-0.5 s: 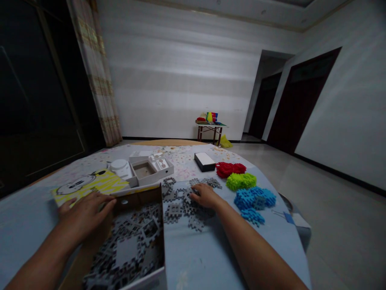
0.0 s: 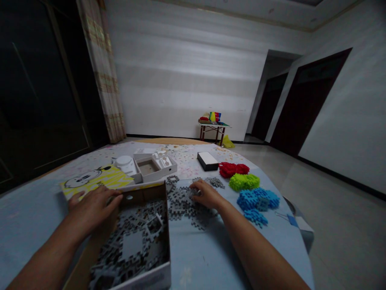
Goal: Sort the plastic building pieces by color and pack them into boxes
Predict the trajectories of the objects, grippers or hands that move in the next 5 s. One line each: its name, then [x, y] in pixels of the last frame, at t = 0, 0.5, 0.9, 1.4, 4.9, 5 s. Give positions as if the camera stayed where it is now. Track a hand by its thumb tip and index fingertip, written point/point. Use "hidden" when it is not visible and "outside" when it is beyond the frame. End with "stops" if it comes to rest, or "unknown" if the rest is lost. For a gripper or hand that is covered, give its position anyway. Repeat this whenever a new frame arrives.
handful of gray building pieces: [194, 195] [185, 196] [179, 195] [164, 179] hidden hidden
right hand: [195, 198]/[190, 189] [182, 199]/[180, 191] [177, 202]/[174, 187] [165, 182]/[168, 162] [174, 227]/[169, 208] [175, 228]/[171, 213]

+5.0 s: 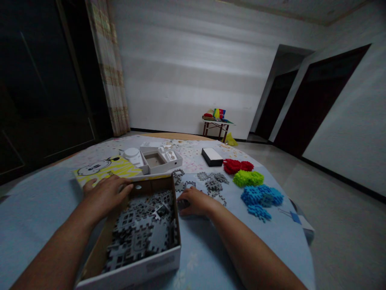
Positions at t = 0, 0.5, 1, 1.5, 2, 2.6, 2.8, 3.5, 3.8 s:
handful of gray building pieces: [183, 204] [184, 176] hidden hidden hidden hidden hidden hidden hidden
handful of gray building pieces: hidden hidden [180, 182] [178, 183] [193, 197] [194, 198] [198, 192] [195, 196] [192, 198]
right hand: [181, 217]/[177, 204] [181, 184]/[180, 169] [181, 175]/[179, 168] [169, 183]/[168, 178] [191, 199]/[188, 192] [197, 211]/[189, 193] [196, 201]/[191, 183] [193, 197]/[189, 184] [191, 209]/[186, 195]

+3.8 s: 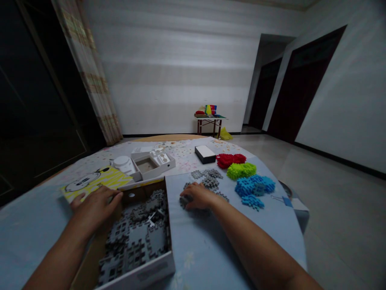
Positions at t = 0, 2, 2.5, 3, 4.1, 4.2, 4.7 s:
handful of gray building pieces: [212, 175] hidden [207, 177] [200, 185] [159, 219] hidden hidden
gray building piece: [197, 174] [197, 174] [197, 174] [197, 174] [197, 174] [197, 174] [184, 189]
right hand: [186, 209]/[180, 196] [202, 177]/[203, 169] [201, 176]/[209, 169] [198, 188]/[196, 179] [168, 183]/[166, 173] [180, 180]/[181, 172] [188, 198]/[180, 191]

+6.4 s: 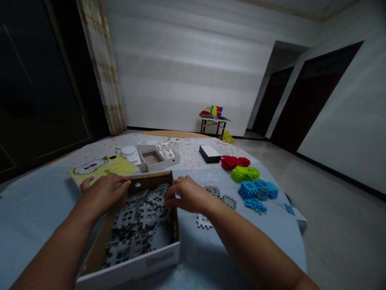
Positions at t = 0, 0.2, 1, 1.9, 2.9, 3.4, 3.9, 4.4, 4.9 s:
gray square building piece: [204, 221] [204, 221] [204, 221] [204, 221] [204, 221] [195, 216] [187, 180] hidden hidden
handful of gray building pieces: [228, 202] [228, 202] [212, 196] [213, 193] hidden hidden hidden hidden hidden
right hand: [166, 207]/[165, 204] [172, 187]/[170, 179] [204, 214]/[204, 186] [210, 205]/[207, 191] [180, 186]/[179, 174] [200, 234]/[190, 212] [183, 187]/[186, 171] [188, 190]/[189, 176] [191, 195]/[188, 182]

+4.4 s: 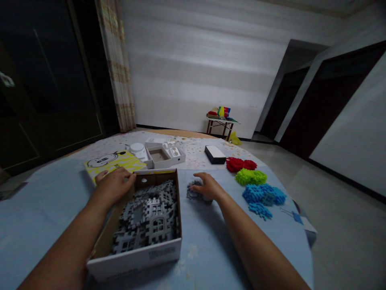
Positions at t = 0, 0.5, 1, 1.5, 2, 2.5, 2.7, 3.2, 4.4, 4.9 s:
handful of gray building pieces: [195, 188] [197, 186] [202, 178] [195, 187] [193, 161] hidden hidden hidden hidden hidden
gray open-frame building pieces: hidden hidden [200, 195] [200, 195] [200, 195] [200, 195] [206, 194] [207, 191] [198, 180] hidden
right hand: [192, 188]/[193, 175] [195, 193]/[193, 181] [200, 183]/[199, 172] [195, 194]/[193, 180] [193, 170]/[194, 152] [198, 178]/[197, 169] [210, 189]/[208, 181] [208, 189]/[208, 177] [197, 188]/[196, 173] [157, 187]/[158, 162]

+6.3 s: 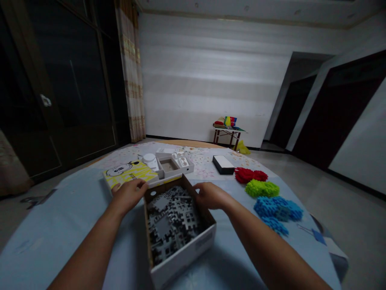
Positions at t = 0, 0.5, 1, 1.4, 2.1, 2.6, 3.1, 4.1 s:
yellow and white cardboard box: [176, 225] [195, 208] [200, 208] [210, 204] [244, 207] stops
yellow cartoon box lid: [129, 175] [129, 175] [129, 175] [135, 176] [139, 167] [197, 183] [192, 184] [191, 174]
left hand: [147, 183]/[146, 186] [163, 187]/[163, 183] [165, 192]/[168, 184] [137, 189]/[130, 176] [136, 184]/[130, 172] [197, 200]/[194, 184] [212, 205]/[210, 192] [149, 167]/[146, 175]
right hand: [198, 200]/[191, 195] [202, 181]/[197, 176] [217, 190]/[212, 178] [227, 187]/[216, 185] [219, 186]/[216, 177] [217, 184]/[214, 173] [208, 191]/[210, 176] [222, 184]/[215, 170]

